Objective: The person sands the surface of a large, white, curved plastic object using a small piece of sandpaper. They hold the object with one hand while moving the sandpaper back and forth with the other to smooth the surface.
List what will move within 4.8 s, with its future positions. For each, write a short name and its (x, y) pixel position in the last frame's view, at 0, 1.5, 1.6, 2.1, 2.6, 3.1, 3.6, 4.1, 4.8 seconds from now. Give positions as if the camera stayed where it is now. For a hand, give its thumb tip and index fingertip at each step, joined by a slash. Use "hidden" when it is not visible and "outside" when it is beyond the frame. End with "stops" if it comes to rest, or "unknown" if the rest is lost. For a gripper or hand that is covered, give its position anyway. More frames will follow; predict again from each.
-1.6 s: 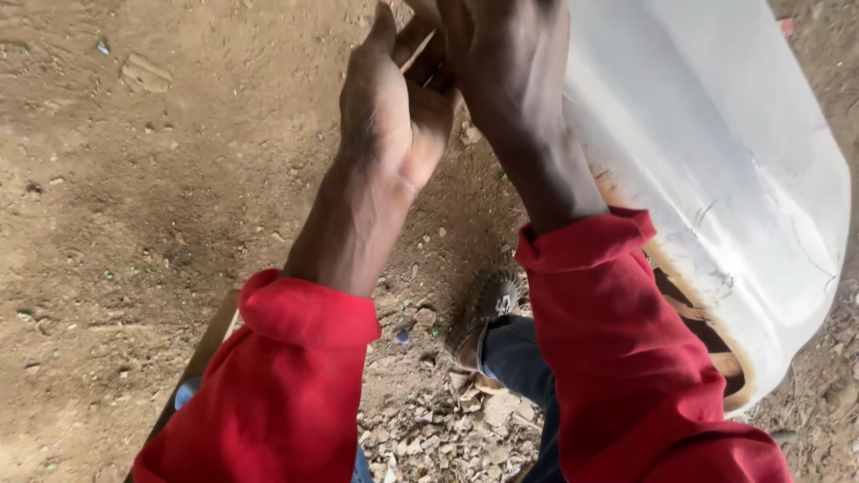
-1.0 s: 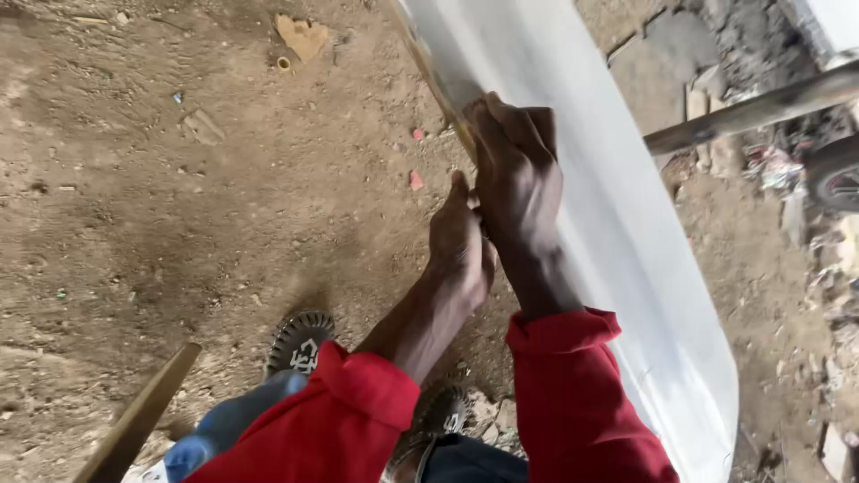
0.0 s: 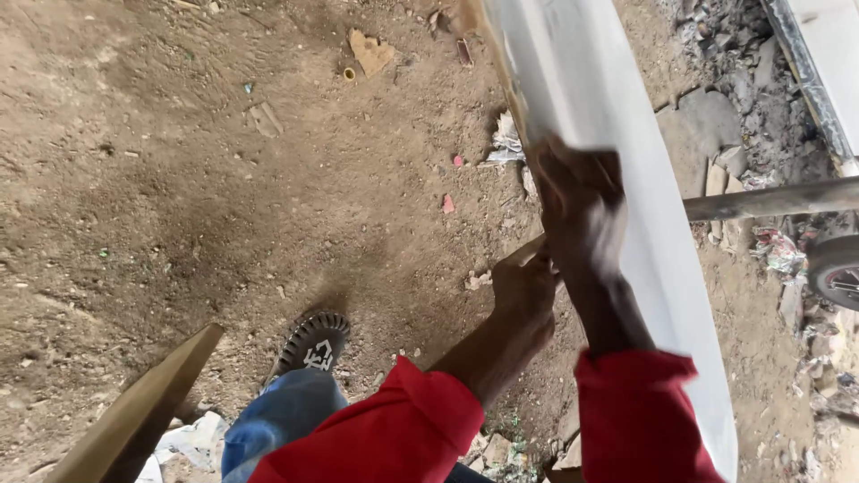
small brown piece of sandpaper: hidden hidden hidden hidden hidden (536, 128) (539, 122) (561, 173) (607, 271)
left hand: (563, 243)/(559, 232) (558, 250)/(556, 236) (558, 255)/(553, 243) (565, 238)/(555, 234) (562, 239)/(557, 233) (564, 257)/(563, 241) (539, 239)/(553, 248) (512, 235)/(521, 226) (542, 230)/(548, 229)
right hand: (536, 159)/(536, 142) (503, 34)/(509, 28) (516, 57)/(520, 61) (502, 40)/(500, 36) (513, 72)/(507, 80) (531, 143)/(533, 133) (536, 137)/(545, 116) (552, 187)/(549, 179) (596, 286)/(603, 274)

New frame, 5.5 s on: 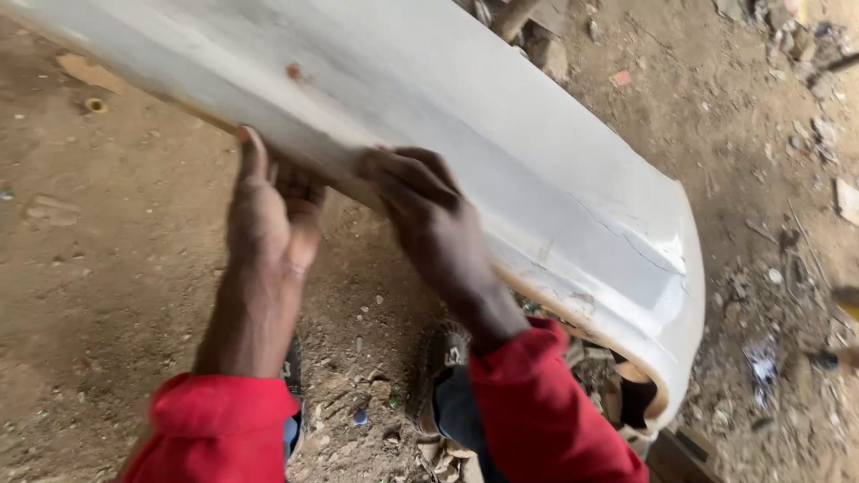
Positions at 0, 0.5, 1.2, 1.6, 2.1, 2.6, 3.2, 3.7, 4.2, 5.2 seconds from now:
small brown piece of sandpaper: (368, 161) (320, 149) (297, 141) (370, 174) (386, 173) (306, 130) (363, 143) (405, 153) (405, 153) (401, 135)
left hand: (238, 122)/(278, 130) (231, 131)/(275, 139) (239, 129)/(280, 141) (246, 130)/(286, 145) (249, 131)/(281, 145) (236, 128)/(284, 138) (228, 125)/(286, 125) (212, 135)/(288, 129) (207, 126)/(275, 135) (217, 138)/(277, 142)
right hand: (371, 182)/(362, 177) (326, 167)/(317, 153) (308, 157)/(299, 142) (379, 192)/(370, 181) (398, 197)/(389, 183) (313, 154)/(305, 139) (271, 140)/(311, 40) (229, 83)/(254, 15) (159, 120)/(180, 46) (406, 161)/(403, 150)

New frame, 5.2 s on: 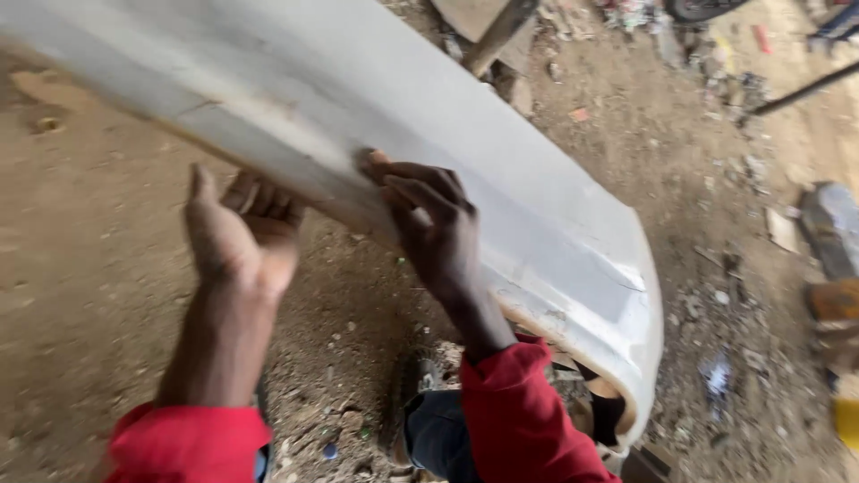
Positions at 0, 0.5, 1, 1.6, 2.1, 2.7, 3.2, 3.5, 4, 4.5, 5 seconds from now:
small brown piece of sandpaper: (377, 164) (371, 172) (378, 184) (361, 191) (338, 185) (379, 214) (339, 191) (335, 181) (362, 200) (371, 208) (347, 188)
left hand: (189, 164)/(251, 169) (190, 140)/(245, 166) (216, 138)/(255, 171) (216, 153)/(255, 176) (223, 153)/(260, 167) (222, 148)/(261, 168) (219, 151)/(262, 162) (197, 144)/(256, 142) (209, 145)/(267, 143) (222, 146)/(265, 149) (213, 155)/(260, 150)
right hand: (383, 189)/(380, 179) (383, 194)/(375, 189) (397, 215)/(376, 196) (380, 224)/(360, 209) (360, 220)/(337, 200) (411, 245)/(381, 225) (366, 226)/(342, 204) (362, 215)/(338, 195) (382, 232)/(359, 215) (398, 251)/(374, 230) (374, 230)/(349, 205)

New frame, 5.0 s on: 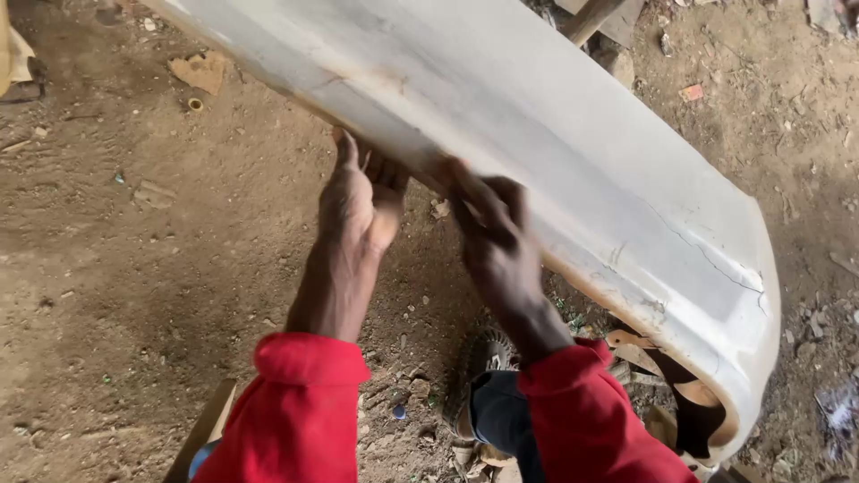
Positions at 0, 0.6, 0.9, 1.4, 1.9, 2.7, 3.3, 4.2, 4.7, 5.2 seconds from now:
small brown piece of sandpaper: (447, 166) (453, 179) (428, 151) (468, 174) (490, 191) (446, 163) (450, 167) (457, 191) (412, 146) (408, 158)
left hand: (331, 132)/(366, 129) (330, 128)/(367, 131) (331, 126)/(366, 133) (331, 126)/(365, 136) (327, 126)/(360, 133) (330, 131)/(359, 144) (328, 127)/(353, 152) (331, 142)/(361, 154) (337, 133)/(367, 134) (338, 134)/(364, 136)
right hand: (469, 209)/(449, 183) (470, 212)/(450, 187) (452, 188)/(427, 162) (488, 208)/(467, 186) (512, 226)/(492, 207) (474, 194)/(447, 175) (471, 198)/(452, 179) (489, 227)/(464, 209) (427, 193)/(415, 174) (474, 228)/(463, 206)

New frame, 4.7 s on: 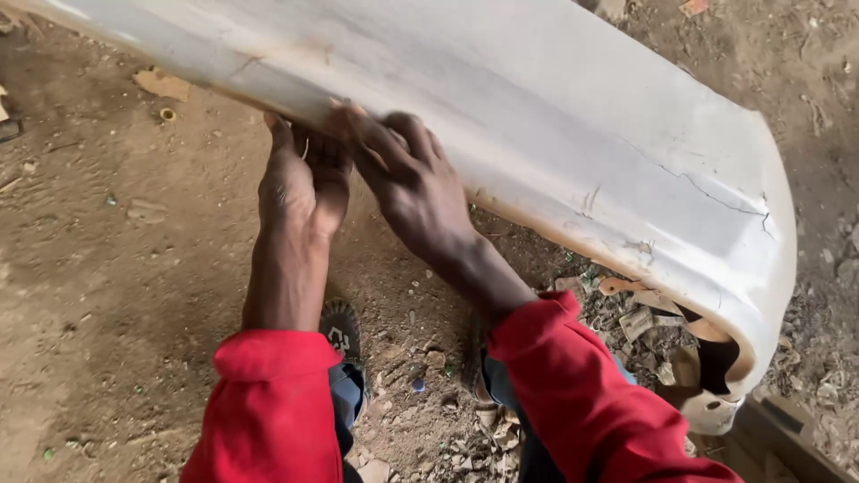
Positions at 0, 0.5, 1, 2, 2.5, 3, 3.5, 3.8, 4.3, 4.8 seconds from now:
small brown piece of sandpaper: (342, 111) (339, 125) (380, 129) (424, 148) (349, 120) (382, 136) (327, 114) (426, 158) (425, 149) (391, 144)
left hand: (270, 111)/(305, 107) (274, 113)/(305, 110) (263, 105)/(306, 105) (268, 100)/(308, 111) (265, 106)/(309, 103) (262, 97)/(307, 106) (266, 109)/(314, 86) (275, 117)/(314, 110) (280, 114)/(318, 100) (272, 119)/(312, 104)
right hand: (369, 159)/(353, 141) (427, 188)/(410, 167) (404, 160)/(384, 148) (451, 184)/(428, 165) (382, 155)/(358, 141) (408, 168)/(389, 155) (339, 154)/(339, 113) (430, 179)/(430, 162) (429, 172)/(428, 151) (403, 182)/(398, 143)

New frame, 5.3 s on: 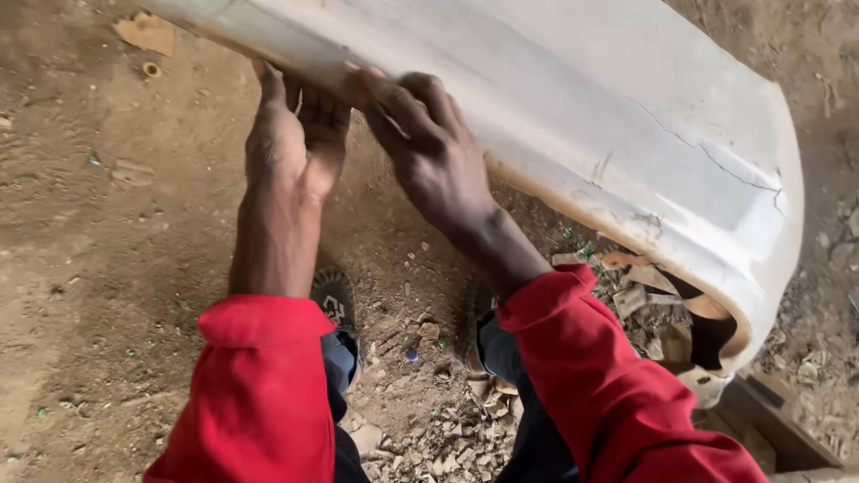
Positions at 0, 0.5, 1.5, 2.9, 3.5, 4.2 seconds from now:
small brown piece of sandpaper: (358, 78) (364, 86) (406, 111) (373, 89) (406, 105) (403, 103)
left hand: (255, 65)/(305, 46) (253, 76)/(297, 58) (246, 59)/(298, 64) (250, 59)/(295, 63) (242, 52)/(290, 76) (242, 58)/(293, 67)
right hand: (374, 117)/(368, 76) (377, 112)/(365, 84) (418, 139)/(405, 123) (394, 115)/(379, 100) (428, 127)/(409, 114) (420, 127)/(403, 113)

